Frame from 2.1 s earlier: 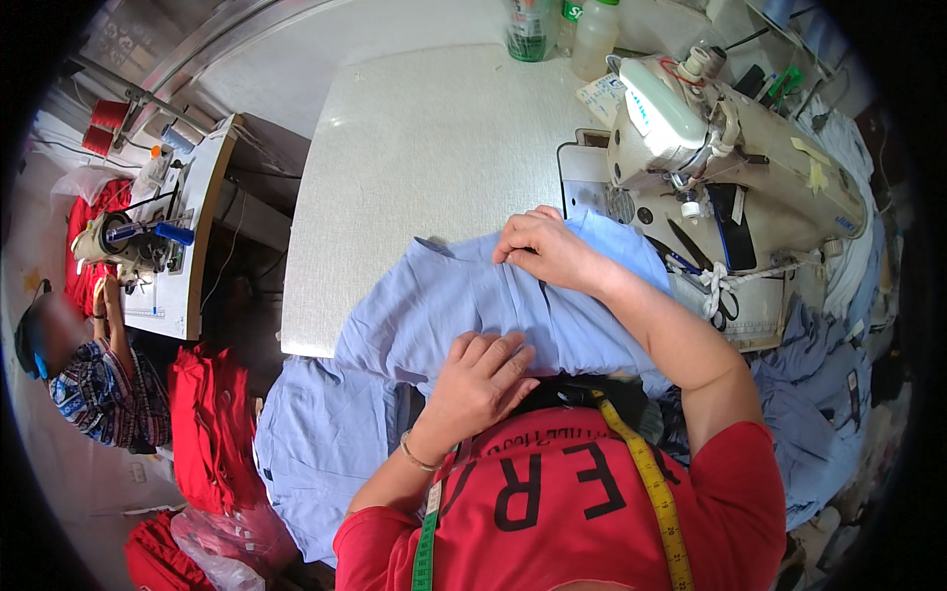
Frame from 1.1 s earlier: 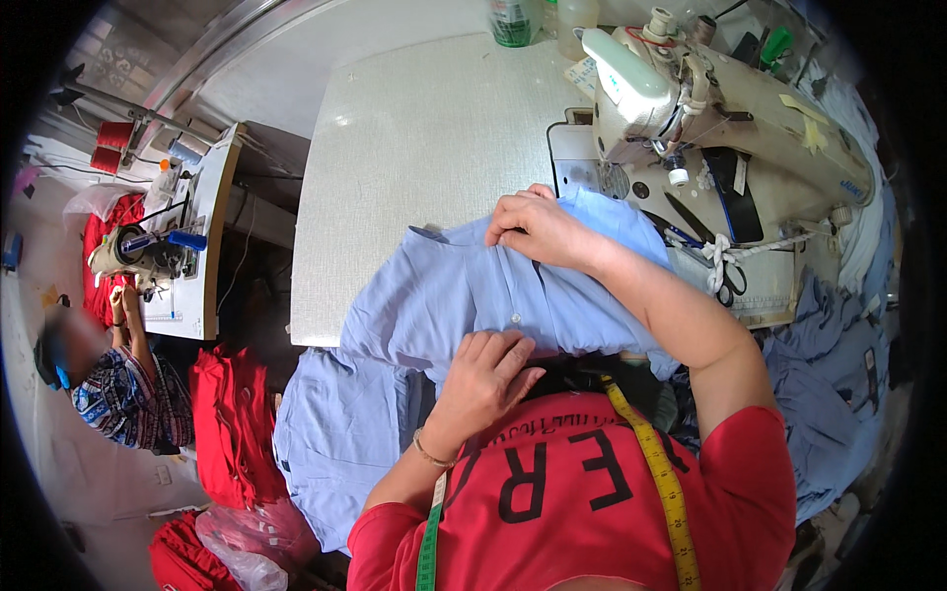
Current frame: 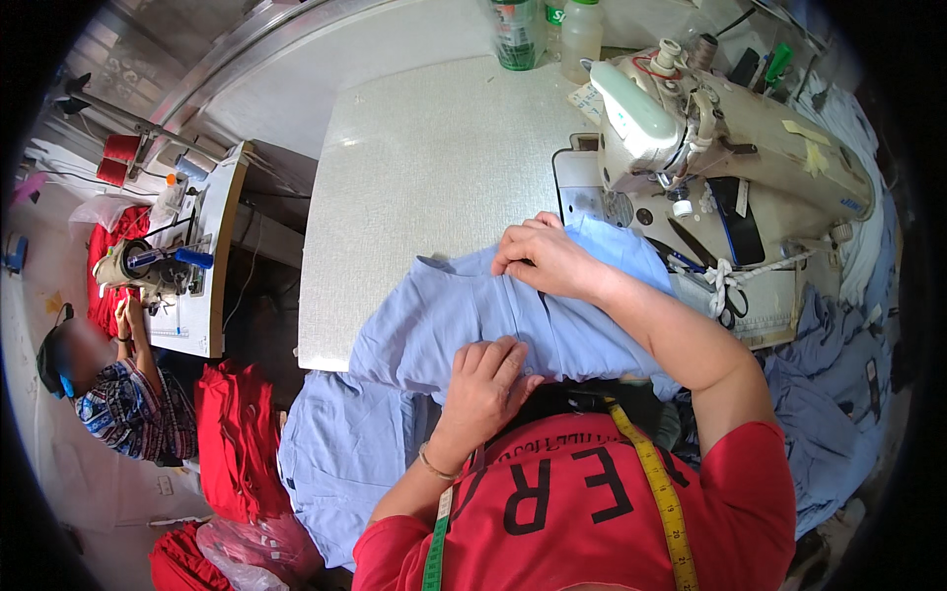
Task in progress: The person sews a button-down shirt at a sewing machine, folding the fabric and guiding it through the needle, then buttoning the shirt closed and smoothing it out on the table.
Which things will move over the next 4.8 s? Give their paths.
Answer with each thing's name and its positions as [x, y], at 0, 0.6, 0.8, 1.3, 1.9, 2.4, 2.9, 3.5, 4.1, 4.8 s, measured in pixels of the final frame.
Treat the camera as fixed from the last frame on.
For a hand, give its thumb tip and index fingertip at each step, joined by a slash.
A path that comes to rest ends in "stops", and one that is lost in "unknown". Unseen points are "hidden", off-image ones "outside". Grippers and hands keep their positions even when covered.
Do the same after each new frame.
light blue button-down shirt: [493, 310] [494, 318] [492, 319] [495, 321] [496, 319] [499, 325] [500, 326] [502, 326] [503, 335] [509, 330]
left hand: [535, 380]/[525, 347] [534, 391]/[527, 365] [532, 394]/[528, 370] [523, 407]/[514, 387] [527, 377]/[532, 365] [534, 389]/[541, 382] [535, 392]/[543, 386] [537, 396]/[546, 389] [537, 400]/[542, 390] [413, 373]/[420, 363]
right hand: [513, 270]/[503, 274] [513, 270]/[504, 276] [513, 268]/[504, 273] [504, 277]/[503, 269] [503, 278]/[503, 268] [504, 278]/[506, 272] [504, 277]/[507, 271] [512, 277]/[503, 271] [512, 276]/[499, 269] [538, 270]/[500, 250]

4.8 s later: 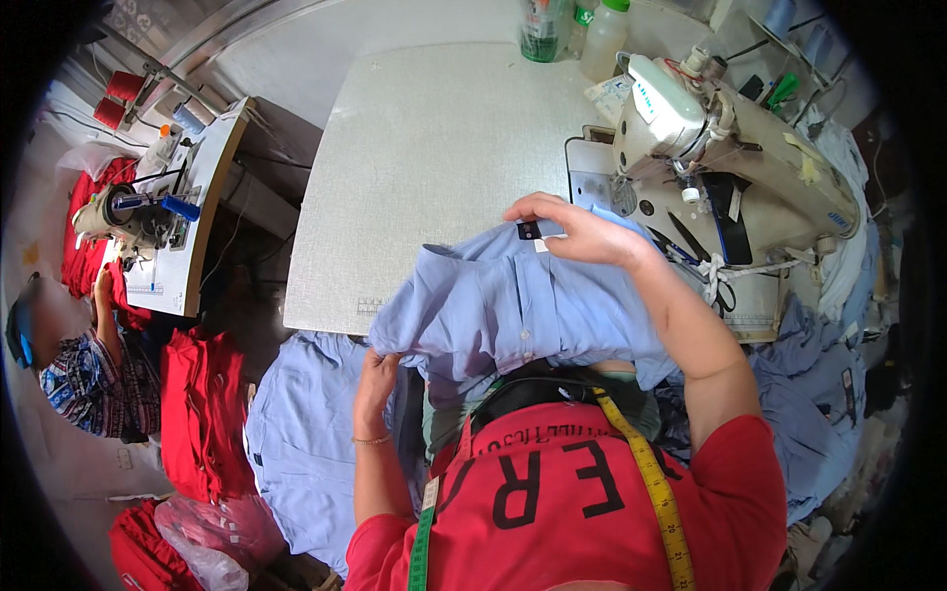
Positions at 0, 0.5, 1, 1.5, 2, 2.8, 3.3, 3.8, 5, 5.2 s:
light blue button-down shirt: [506, 306] [448, 342] [207, 495] [182, 379] [202, 488] [324, 588] [309, 471] [326, 465] [323, 449] [323, 449]
left hand: [399, 347]/[407, 337] [242, 365]/[246, 356] unknown
right hand: [544, 246]/[509, 222] [591, 251]/[604, 246] outside [243, 196]/[250, 190] [47, 184]/[49, 188] [426, 350]/[424, 348] [225, 388]/[190, 372] [366, 357]/[360, 337] [395, 446]/[373, 449] [426, 461]/[406, 466]

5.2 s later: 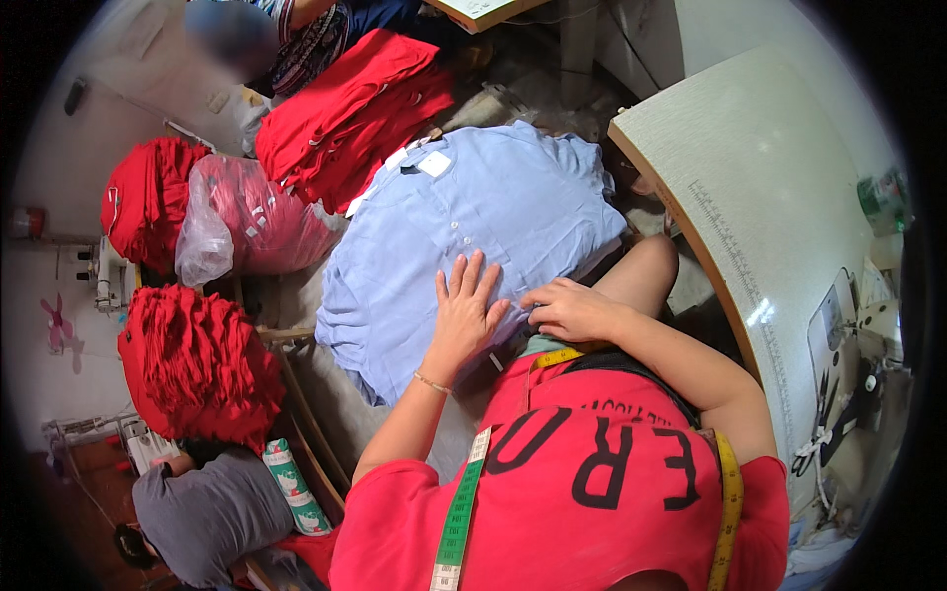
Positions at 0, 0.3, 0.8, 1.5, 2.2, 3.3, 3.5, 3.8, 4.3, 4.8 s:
light blue button-down shirt: hidden hidden hidden [737, 562] [737, 562] [737, 562] [737, 562] outside outside [746, 537]
left hand: [501, 297]/[492, 268] [501, 247]/[496, 223] [432, 182]/[428, 165] [703, 306]/[720, 282] [761, 331]/[777, 322] [643, 262]/[653, 253] [732, 318]/[754, 319] [756, 370]/[764, 374] [738, 464]/[762, 465] [803, 315]/[813, 296]
right hand: [545, 333]/[527, 319] [537, 325]/[511, 301] [546, 329]/[513, 303] [727, 437]/[734, 407] outside [779, 551]/[790, 552] [707, 590]/outside outside outside/[710, 590] [691, 584]/outside

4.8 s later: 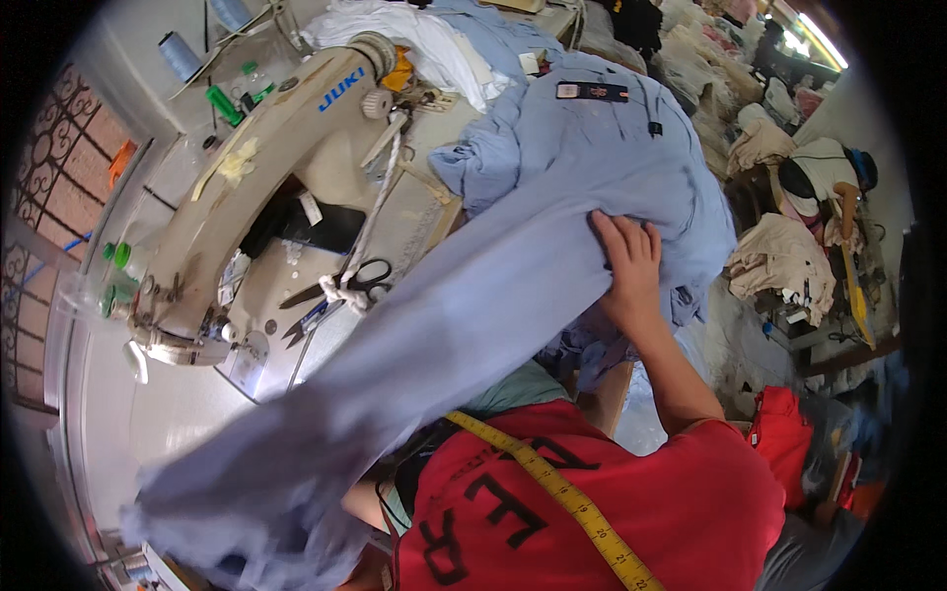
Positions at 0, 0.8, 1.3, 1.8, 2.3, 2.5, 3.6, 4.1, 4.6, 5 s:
light blue button-down shirt: [488, 288] [274, 447] [273, 452] [275, 482] [287, 484] [291, 490] [295, 553] [354, 460] [292, 503] [346, 429]
left hand: [271, 435]/[253, 414] [104, 478]/[100, 475] [310, 529]/[284, 526] [216, 506]/[206, 485] [250, 553]/[232, 557] [256, 568]/[248, 575] outside outside unknown
right hand: [584, 281]/[579, 226] [309, 346]/[301, 335] [294, 413]/[268, 414] [364, 470]/[349, 479] [220, 417]/[194, 402] [236, 426]/[231, 419] outside unknown

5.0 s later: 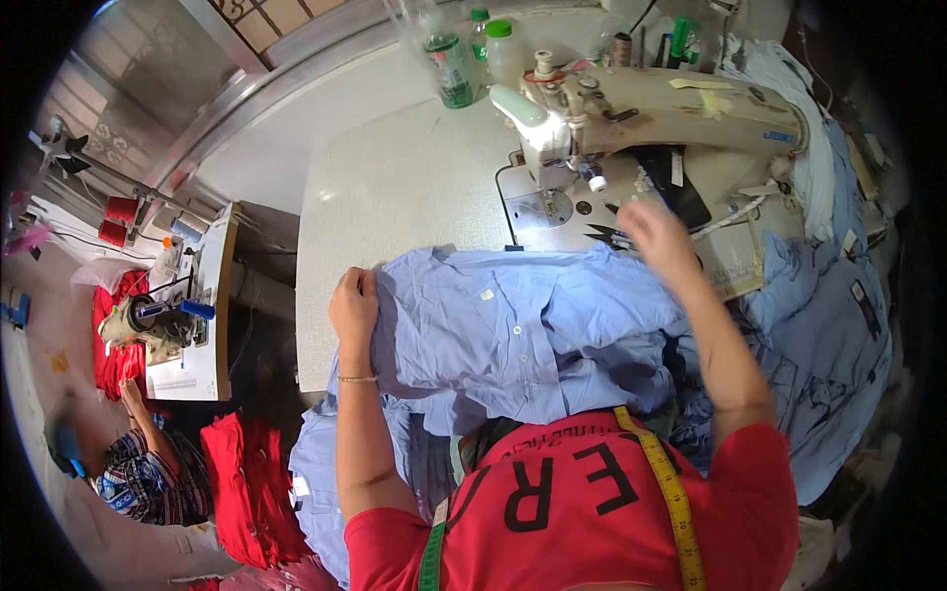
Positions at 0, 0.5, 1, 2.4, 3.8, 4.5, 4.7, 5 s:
light blue button-down shirt: [518, 325] [510, 306] [509, 309] [500, 316] [475, 309] [454, 304] stops
left hand: [368, 273]/[364, 279] [354, 265]/[352, 268] [523, 343]/[503, 305] [517, 335]/[495, 303] [423, 279]/[415, 254] [504, 354]/[489, 327] [505, 352]/[490, 326] [495, 329]/[480, 312]
right hand: [624, 224]/[625, 215] [599, 223]/[590, 207] [557, 258]/[549, 244] [516, 250]/[507, 239] [505, 267]/[502, 252] [497, 275]/[492, 264] [484, 276]/[481, 266] [495, 269]/[496, 267]

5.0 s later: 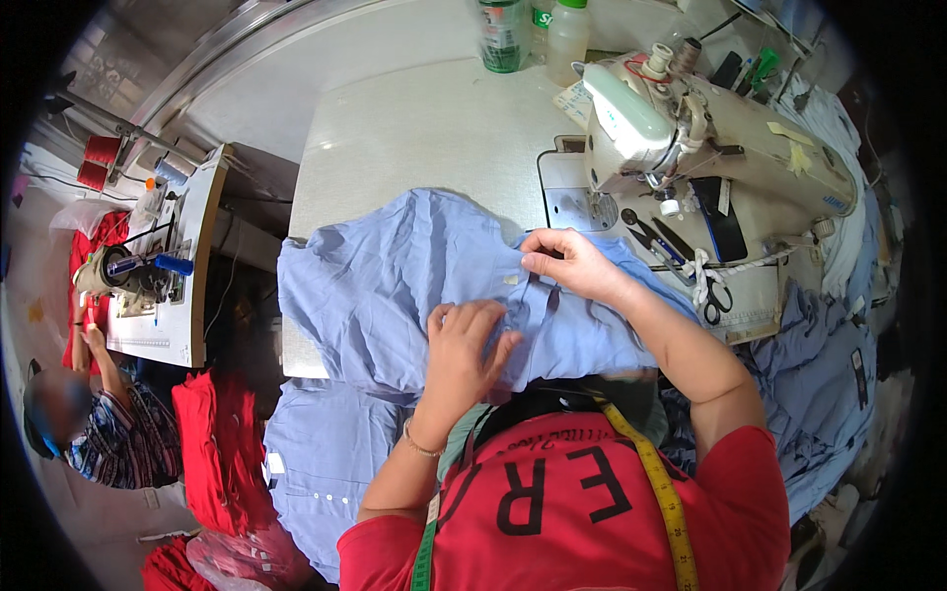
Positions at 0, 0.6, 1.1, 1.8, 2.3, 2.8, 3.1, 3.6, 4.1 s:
light blue button-down shirt: [466, 298] [458, 308] [454, 309] [462, 307] [480, 300] [474, 314] [487, 320] [480, 321] [479, 321]
left hand: [513, 335]/[500, 313] [522, 293]/[513, 293] [500, 296]/[500, 290] [285, 359]/[287, 354] [281, 374]/[279, 363] [486, 255]/[521, 241] [451, 253]/[458, 248] [438, 218]/[463, 254] [452, 228]/[462, 256]
right hand: [521, 266]/[521, 262] [524, 270]/[528, 261] [524, 268]/[528, 260] [537, 244]/[533, 229] [532, 269]/[511, 242] [536, 287]/[522, 265] [545, 281]/[526, 258] [541, 277]/[521, 253] [552, 277]/[521, 256]

